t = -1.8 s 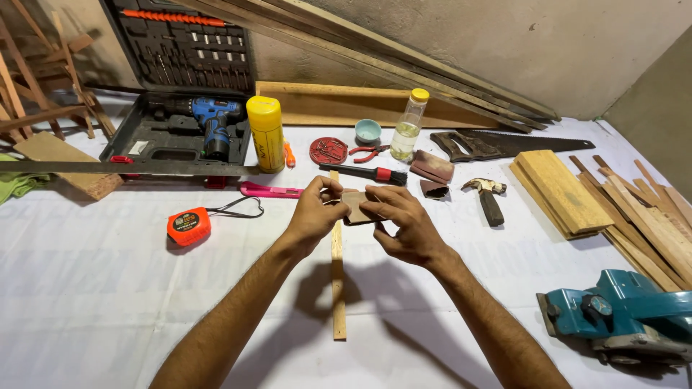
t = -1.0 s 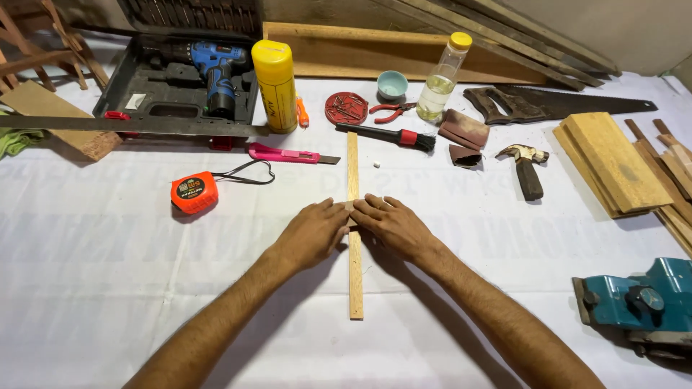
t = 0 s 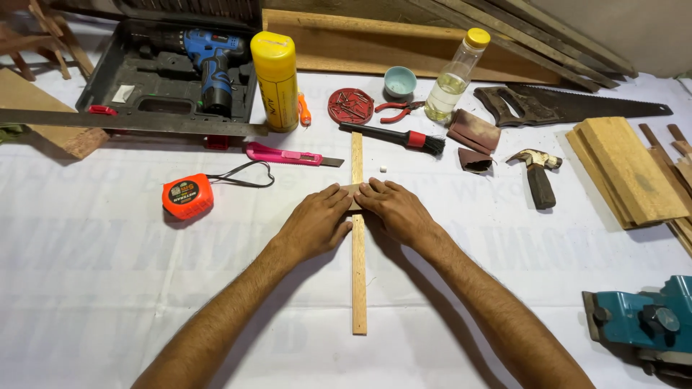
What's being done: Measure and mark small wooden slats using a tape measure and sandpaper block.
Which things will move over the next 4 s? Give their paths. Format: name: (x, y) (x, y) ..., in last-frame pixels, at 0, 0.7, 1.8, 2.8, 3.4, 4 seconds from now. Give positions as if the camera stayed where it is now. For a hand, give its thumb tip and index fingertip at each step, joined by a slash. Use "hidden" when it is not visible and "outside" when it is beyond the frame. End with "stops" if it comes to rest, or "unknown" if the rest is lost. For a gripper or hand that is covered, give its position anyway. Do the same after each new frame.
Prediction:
brown sandpaper block: (355, 197) (367, 232) (367, 189) (373, 194) (370, 173) (370, 208)
left hand: (350, 226)/(349, 197) (359, 258)/(360, 229) (354, 203)/(357, 186) (377, 232)/(363, 190) (373, 206)/(364, 170) (382, 256)/(361, 202)
right hand: (366, 214)/(357, 193) (380, 252)/(370, 229) (383, 204)/(370, 184) (383, 213)/(373, 191) (381, 192)/(372, 174) (379, 228)/(370, 206)

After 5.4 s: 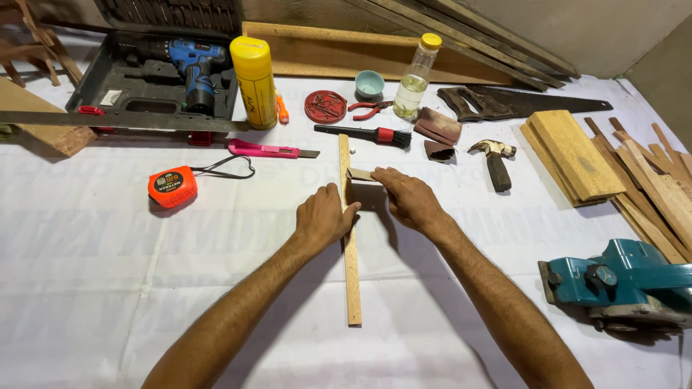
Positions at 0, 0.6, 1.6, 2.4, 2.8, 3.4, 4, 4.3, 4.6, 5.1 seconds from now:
brown sandpaper block: (365, 176) (348, 190) (350, 203) (347, 165) (346, 185) (347, 182) (348, 193) (349, 219) (348, 193) (346, 167)
left hand: (357, 209)/(331, 201) (332, 208)/(336, 200) (337, 220)/(340, 200) (342, 179)/(337, 169) (339, 195)/(336, 187) (329, 196)/(337, 188) (331, 206)/(333, 204) (332, 234)/(335, 224) (333, 206)/(338, 200) (334, 176)/(334, 178)
right hand: (394, 194)/(375, 173) (360, 205)/(352, 190) (351, 225)/(347, 204) (353, 180)/(350, 165) (353, 202)/(353, 189) (363, 198)/(353, 180) (362, 208)/(351, 193) (366, 236)/(354, 216) (363, 212)/(354, 192) (361, 183)/(352, 169)

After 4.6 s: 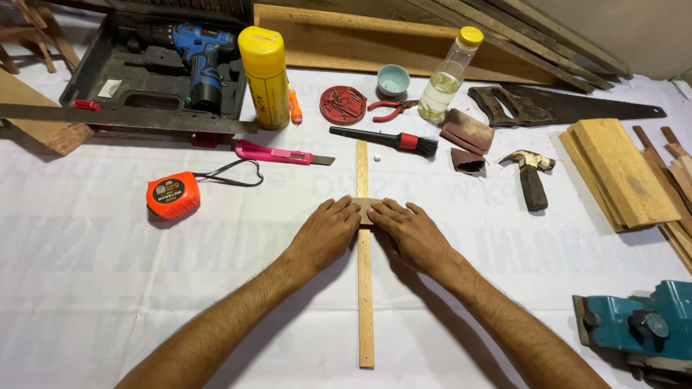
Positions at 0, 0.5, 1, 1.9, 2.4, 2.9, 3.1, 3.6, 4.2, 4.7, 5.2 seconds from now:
brown sandpaper block: (363, 212) (362, 182) (364, 246) (360, 179) (364, 254) (359, 204) (357, 183) (363, 212) (395, 244) (440, 242) (484, 243)
small white chalk piece: (377, 158) (377, 158) (377, 158) (377, 158) (377, 158) (388, 165) (391, 168) (401, 162) stops
left hand: (346, 225)/(351, 219) (348, 192)/(348, 193) (343, 260)/(349, 251) (343, 193)/(345, 190) (344, 275)/(349, 257) (341, 220)/(343, 210) (342, 199)/(345, 191) (340, 227)/(346, 221) (389, 269)/(383, 248) (425, 231)/(426, 225) (477, 222)/(473, 210)
right hand: (380, 234)/(370, 212) (378, 200)/(368, 184) (384, 266)/(370, 243) (376, 199)/(364, 180) (384, 277)/(370, 253) (375, 225)/(363, 202) (372, 203)/(362, 181) (388, 239)/(370, 213) (425, 258)/(406, 246) (460, 244)/(451, 231) (506, 247)/(511, 243)

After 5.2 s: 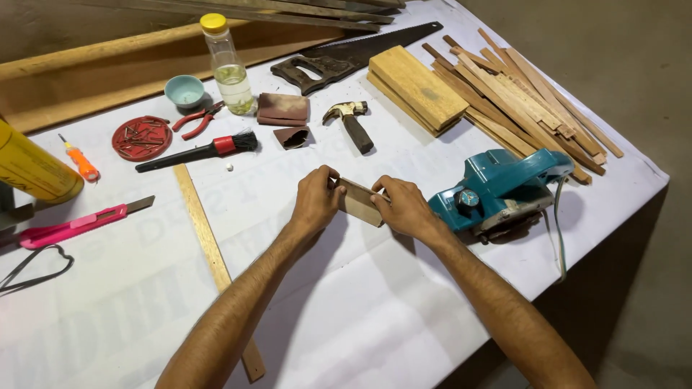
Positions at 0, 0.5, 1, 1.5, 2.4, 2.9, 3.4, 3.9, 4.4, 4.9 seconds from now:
brown sandpaper block: (359, 202) (368, 202) (378, 202) stops
thin light wooden slat: (215, 265) (215, 265) (215, 265) (215, 260) (219, 266) (250, 272) (207, 267) (183, 262) (208, 251) (201, 245)
small white chalk piece: (229, 168) (229, 168) (229, 168) (245, 167) (284, 164) (303, 163) stops
left hand: (344, 186)/(335, 177) (305, 186)/(297, 179) (213, 185)/(206, 181) (210, 191)/(200, 189) (209, 219)/(200, 215) (249, 240)/(227, 240) (238, 249)/(225, 239) (170, 279)/(161, 270) (41, 313)/outside (2, 322)/outside
right hand: (372, 198)/(376, 192) (325, 195)/(329, 184) (243, 176)/(241, 160) (250, 174)/(256, 166) (254, 205)/(252, 186) (242, 216)/(238, 199) (260, 218)/(247, 198) (239, 241)/(237, 230) (195, 267)/(193, 243) (55, 319)/(34, 261)

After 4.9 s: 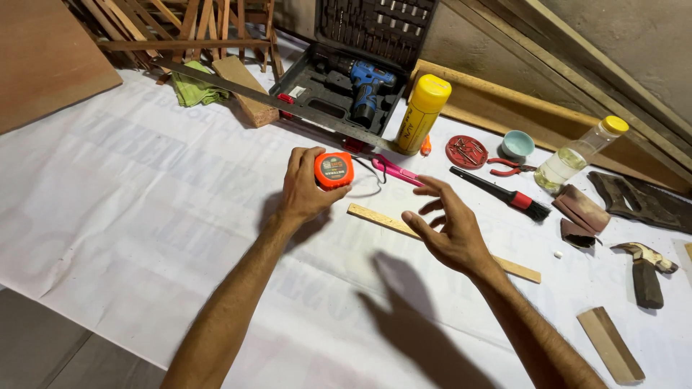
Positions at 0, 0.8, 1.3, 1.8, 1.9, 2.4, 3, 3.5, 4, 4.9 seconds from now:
orange tape measure: (333, 170) (453, 238) (465, 246) (461, 246) (463, 244) (581, 288) (591, 307) (589, 305) (591, 301) (327, 181)
left hand: (347, 187)/(321, 149) (402, 241)/(389, 216) (355, 201)/(350, 201) (350, 198)/(346, 200) (358, 196)/(352, 197) (476, 233)/(463, 230) (481, 241)/(471, 237) (481, 242)/(470, 236) (483, 226)/(473, 223) (317, 176)/(312, 169)
right hand: (405, 217)/(418, 178) (441, 245)/(442, 216) (453, 241)/(442, 240) (449, 241)/(439, 239) (451, 237)/(441, 235) (553, 285)/(561, 279) (569, 302)/(574, 300) (567, 302)/(571, 300) (568, 293)/(575, 289) (318, 203)/(329, 155)

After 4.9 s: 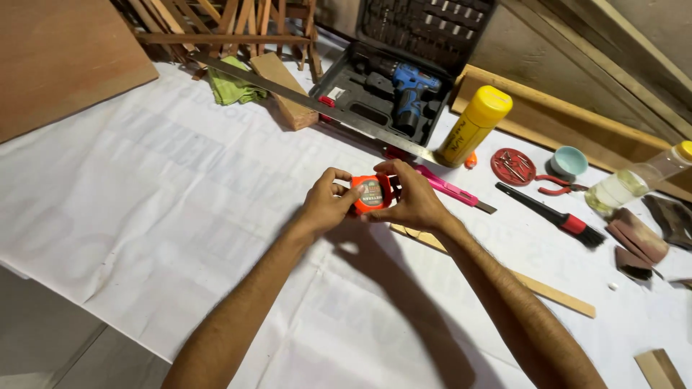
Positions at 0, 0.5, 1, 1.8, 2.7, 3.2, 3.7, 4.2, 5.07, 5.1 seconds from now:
thin light wooden slat: (489, 268) (489, 268) (489, 268) (478, 270) (452, 209) (284, 177) (209, 171) (205, 182) (224, 188) (224, 188)
orange tape measure: (371, 193) (331, 185) (341, 183) (327, 180) stops
left hand: (363, 189)/(355, 180) (320, 174)/(315, 170) (353, 168)/(342, 161) (515, 289)/(513, 266) (481, 234)/(477, 227) (307, 201)/(311, 179) (229, 185)/(231, 167) (233, 196)/(235, 182) (386, 203)/(384, 187) (395, 205)/(394, 189)
right hand: (366, 221)/(378, 168) (327, 200)/(340, 166) (387, 205)/(402, 173) (564, 310)/(570, 289) (523, 287)/(521, 268) (359, 239)/(354, 211) (279, 210)/(273, 198) (281, 217)/(273, 206) (433, 233)/(438, 213) (443, 237)/(448, 218)

